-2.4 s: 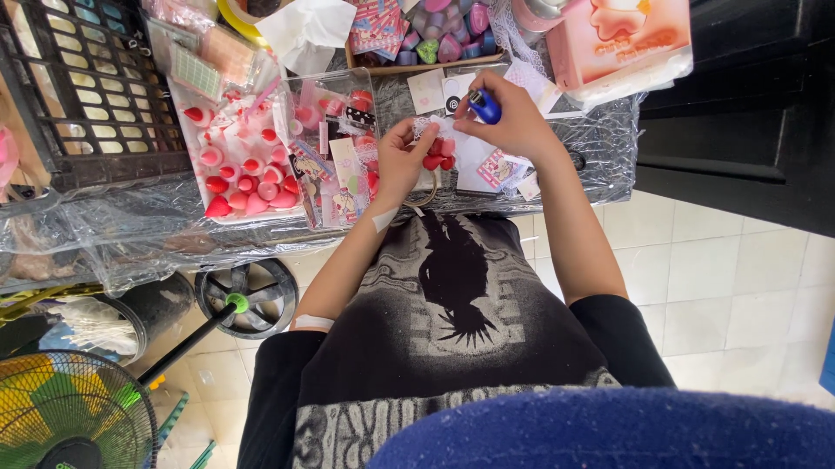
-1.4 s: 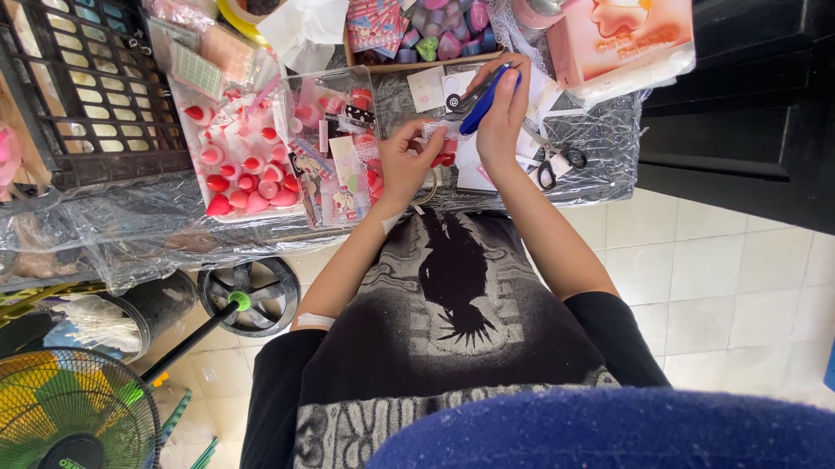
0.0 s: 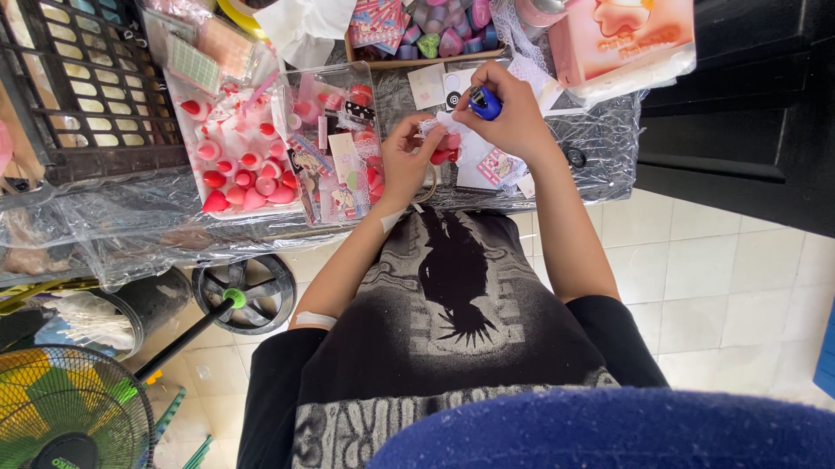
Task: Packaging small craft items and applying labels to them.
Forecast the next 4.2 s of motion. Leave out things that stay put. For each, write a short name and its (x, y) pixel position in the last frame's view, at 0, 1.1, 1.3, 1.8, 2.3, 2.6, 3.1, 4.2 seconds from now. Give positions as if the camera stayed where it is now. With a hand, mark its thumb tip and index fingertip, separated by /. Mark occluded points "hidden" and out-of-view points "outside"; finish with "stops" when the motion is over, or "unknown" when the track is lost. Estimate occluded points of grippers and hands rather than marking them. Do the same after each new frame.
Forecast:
blue stapler: (484, 103) (480, 105) (479, 106) (478, 108) (479, 109) (503, 85) (493, 107) (481, 114)
right hand: (457, 115)/(481, 91) (455, 119)/(476, 96) (455, 119)/(474, 95) (455, 124)/(470, 94) (455, 124)/(470, 94) (462, 101)/(486, 82) (526, 77)/(506, 76) (508, 88)/(490, 88)

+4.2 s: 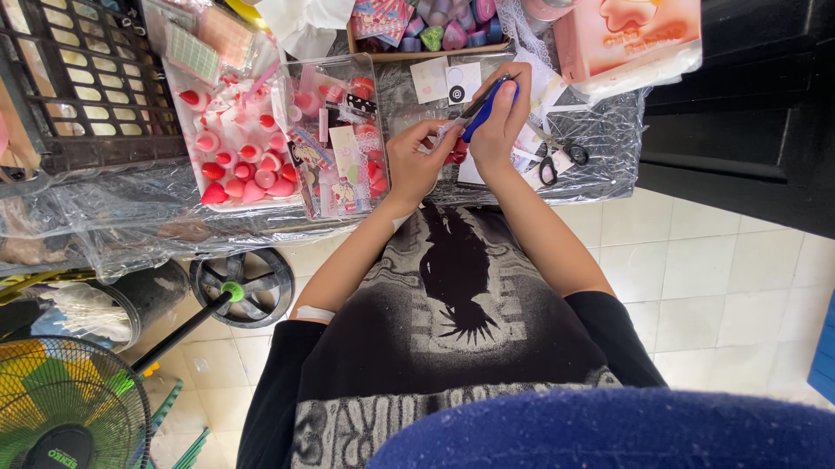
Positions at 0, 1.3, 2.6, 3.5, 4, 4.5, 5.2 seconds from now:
blue stapler: (485, 107) (482, 98) hidden (493, 123) stops
bag of red items with white lace header: (450, 141) (452, 144) (399, 129) (297, 159) (299, 154) (295, 135) (283, 137)
lace-topped bag with green sticker: hidden hidden hidden (353, 124) (349, 125) (347, 70) (325, 65)
left hand: (455, 128)/(456, 120) (457, 132)/(455, 127) (404, 145)/(404, 141) (312, 176)/(294, 166) (318, 173)/(295, 157) (316, 149)/(288, 133) (283, 138)/(284, 129)
right hand: (512, 81)/(494, 81) (507, 59)/(486, 68) (425, 99)/(418, 99) (362, 162)/(341, 134) (360, 125)/(364, 114) (359, 68)/(364, 54) (336, 66)/(333, 55)

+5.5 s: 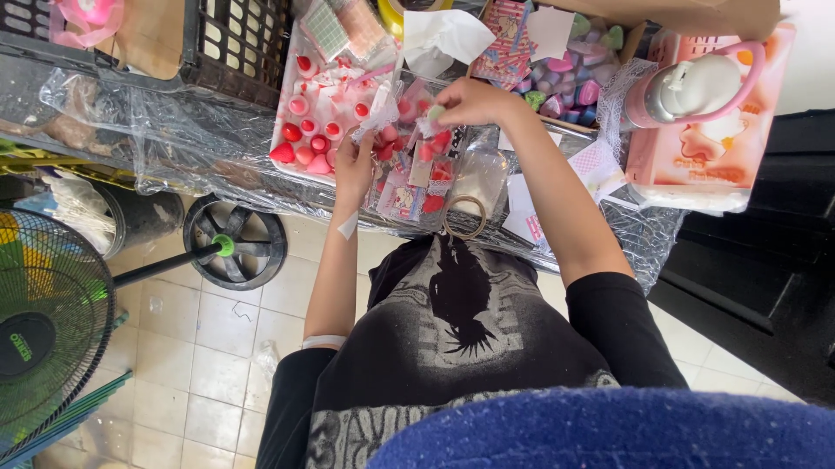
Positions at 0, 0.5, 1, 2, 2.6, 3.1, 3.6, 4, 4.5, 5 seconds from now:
bag of red items with white lace header: (381, 128) (397, 117) (429, 97) (450, 120) (446, 134) stops
lace-topped bag with green sticker: (432, 126) (414, 127) (410, 88) (421, 124) (429, 135) (393, 172) (414, 199) (414, 199) (424, 196) hidden
bag with black polka-dot header: (449, 131) (451, 133) (453, 135) (451, 156) (451, 156) (443, 171) (434, 168) (431, 170) (439, 165) (468, 188)
left hand: (369, 133)/(376, 131) (412, 136)/(403, 129) (413, 96)/(405, 90) (427, 139)/(413, 130) (444, 132)/(435, 131) (387, 172)/(384, 166) (405, 201)/(397, 196) (407, 189)/(403, 185) (429, 182)/(420, 173) (438, 196)/(445, 188)
right hand: (439, 126)/(434, 121) (423, 126)/(427, 106) (458, 161)/(459, 142) (466, 145)/(457, 112) (508, 152)/(507, 133) (457, 180)/(452, 157) (443, 158)/(437, 157) (438, 165)/(430, 159) (456, 160)/(454, 151) (481, 187)/(476, 176)

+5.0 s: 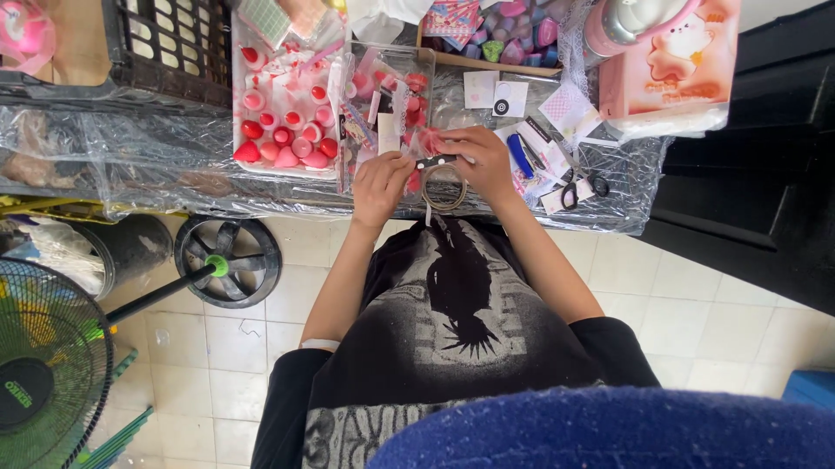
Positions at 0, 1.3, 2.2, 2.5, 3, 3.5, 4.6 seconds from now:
bag with black polka-dot header: (434, 159) (477, 149) (481, 142) (491, 138) (485, 146) stops
white card with black round sticker: (509, 99) (509, 99) (532, 146) (532, 150) (531, 158) (531, 166) (531, 166)
left hand: (406, 173)/(410, 163) (466, 143)/(467, 133) (463, 132)/(470, 128) (464, 135)/(470, 127) (466, 133)/(468, 132) (470, 140)/(470, 131) (476, 132)/(479, 121)
right hand: (449, 155)/(440, 144) (522, 113)/(526, 111) (539, 153)/(548, 140) (514, 137)/(519, 123) (491, 138)/(491, 130) (522, 123)/(519, 115) (499, 142)/(498, 128)

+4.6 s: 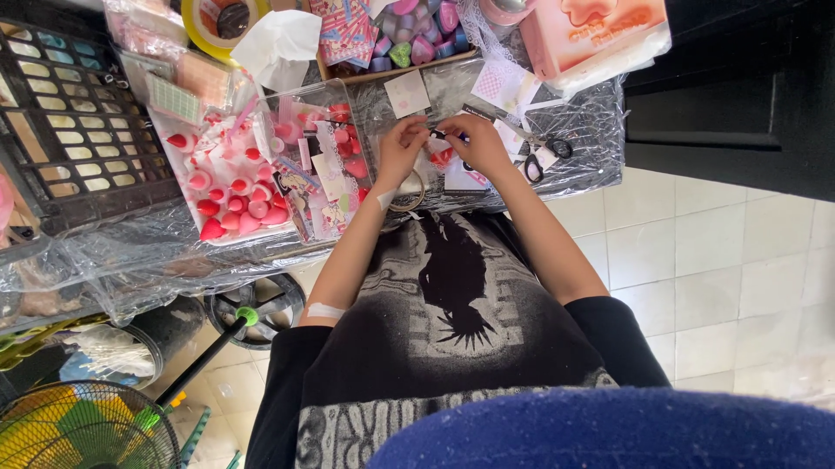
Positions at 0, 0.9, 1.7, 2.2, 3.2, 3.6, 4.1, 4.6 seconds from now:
bag with black polka-dot header: (440, 145) (441, 148) (441, 151) (443, 147) (433, 137) (423, 120) (428, 115) (441, 128)
white card with black round sticker: (475, 162) (475, 162) (475, 162) (475, 162) (487, 157) (483, 116) (482, 101) (482, 101)
left hand: (426, 133)/(426, 120) (429, 136)/(425, 127) (425, 144)/(424, 142) (423, 142)/(423, 140) (413, 136)/(412, 134) (399, 127)/(399, 122) (413, 124)/(413, 113) (420, 132)/(423, 128)
right hand: (447, 139)/(441, 126) (437, 142)/(435, 133) (439, 139)/(439, 132) (466, 136)/(465, 130) (489, 163)/(496, 138) (453, 144)/(463, 123) (451, 137)/(452, 116) (447, 153)/(452, 126)

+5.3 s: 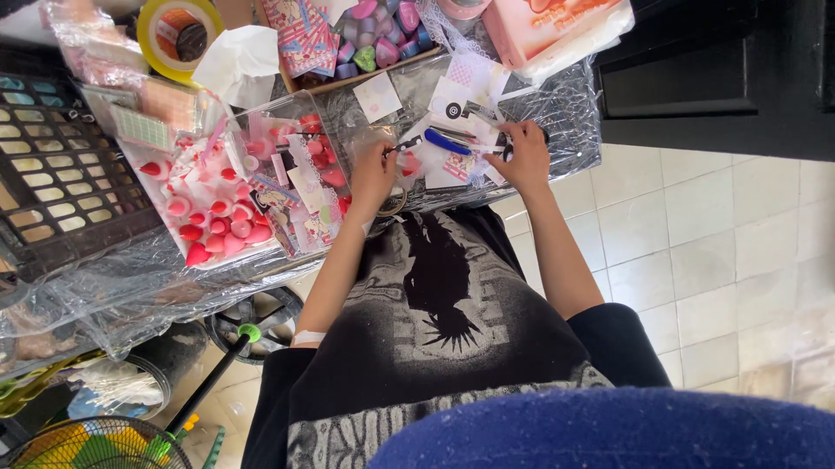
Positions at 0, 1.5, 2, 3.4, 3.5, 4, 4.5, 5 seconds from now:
bag with black polka-dot header: (408, 154) (382, 165) (382, 165) (382, 165) (382, 165) (382, 165) (371, 164) (389, 157)
white card with pale round sticker: (377, 98) (377, 98) (377, 98) (375, 108) (374, 109) (381, 115) (427, 112) (402, 130)
black-handled scissors: (514, 134) (526, 115) stops
white sheet with pastel stickers: (481, 133) (474, 146) (475, 150) (454, 132) (454, 132) hidden hidden hidden
left hand: (395, 154)/(390, 149) (434, 174)/(445, 162) (455, 175)/(463, 147) (367, 113)/(341, 93) (364, 112)/(352, 100) (378, 138)/(377, 135) (367, 177)/(353, 158) (378, 157)/(382, 155)
right hand: (490, 148)/(501, 126) (494, 160)/(496, 136) (507, 151)/(496, 139) (462, 141)/(462, 130) (459, 129)/(458, 118) (409, 128)/(404, 121) (444, 124)/(447, 117) (421, 141)/(421, 136)

